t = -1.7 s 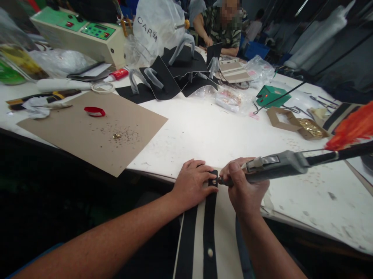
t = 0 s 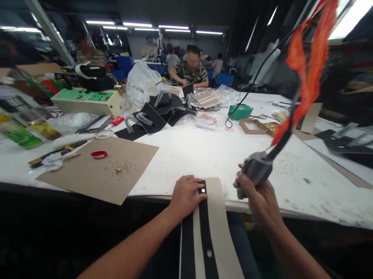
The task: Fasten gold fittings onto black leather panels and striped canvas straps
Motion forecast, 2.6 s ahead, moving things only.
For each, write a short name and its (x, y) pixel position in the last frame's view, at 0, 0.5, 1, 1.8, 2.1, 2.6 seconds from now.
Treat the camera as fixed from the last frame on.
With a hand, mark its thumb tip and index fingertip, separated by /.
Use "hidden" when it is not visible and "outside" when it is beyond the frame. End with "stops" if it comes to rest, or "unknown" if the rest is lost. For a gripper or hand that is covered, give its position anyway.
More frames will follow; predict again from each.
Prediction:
striped canvas and black leather panel with wrapped handle: (207, 232) (208, 233) (222, 190) (207, 199) (204, 189) (200, 198)
grey electric screwdriver: (254, 173) (286, 202) stops
left hand: (205, 196)/(204, 187) (206, 193)/(206, 186) (191, 182)/(202, 190) (208, 207)/(210, 207) (204, 201)/(205, 211) (196, 203)/(198, 204)
right hand: (240, 177)/(239, 177) (276, 234)/(294, 218) (248, 201)/(238, 194) (217, 221)/(220, 230) (214, 210)/(212, 228) (204, 235)/(208, 250)

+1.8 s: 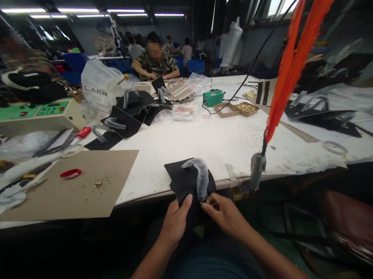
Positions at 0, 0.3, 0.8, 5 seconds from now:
striped canvas and black leather panel with wrapped handle: (191, 188) (188, 182) (187, 192) (109, 113)
left hand: (191, 196)/(195, 195) (187, 191)/(191, 200) (182, 195)/(185, 195) (35, 148)/(26, 142)
right hand: (202, 205)/(206, 211) (196, 196)/(199, 212) (192, 220)/(198, 231) unknown

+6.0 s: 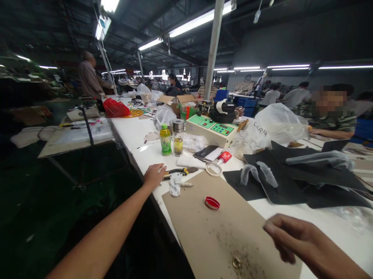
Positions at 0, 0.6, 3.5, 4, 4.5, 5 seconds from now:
green-capped tea bottle: (166, 140) (166, 140) hidden (152, 132) stops
glass tea flask with steel lid: (178, 138) (178, 138) (162, 128) (163, 125) stops

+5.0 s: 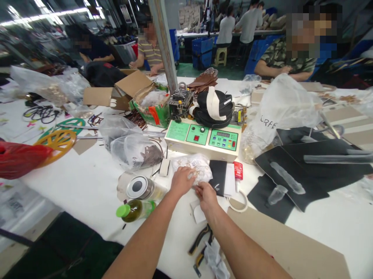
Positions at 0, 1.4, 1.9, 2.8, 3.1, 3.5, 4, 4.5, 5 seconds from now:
right hand: (199, 184)/(201, 183) (199, 190)/(198, 190) (196, 192)/(193, 187) (195, 193)/(192, 190) (194, 192)/(194, 194) (193, 191)/(191, 189) (192, 201)/(191, 202) (201, 194)/(201, 196) (197, 236)/(199, 241)

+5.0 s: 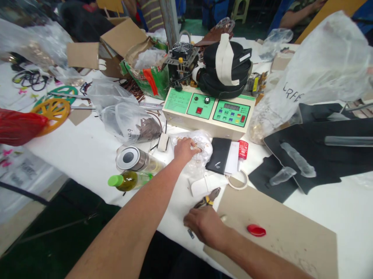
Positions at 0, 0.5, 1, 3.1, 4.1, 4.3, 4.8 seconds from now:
red glue tube: (243, 150) (243, 150) (243, 150) (243, 150) (245, 144) (250, 138) (249, 132)
right hand: (191, 208)/(193, 212) (191, 167)/(182, 176) (191, 178)/(188, 188) (202, 170)/(206, 173) (248, 155)/(248, 160) (263, 142)/(263, 145) (255, 125)/(256, 124)

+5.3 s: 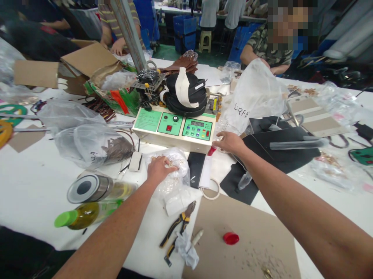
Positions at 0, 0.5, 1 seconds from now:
right hand: (214, 143)/(217, 136) (181, 196)/(185, 185) (196, 180)/(197, 187)

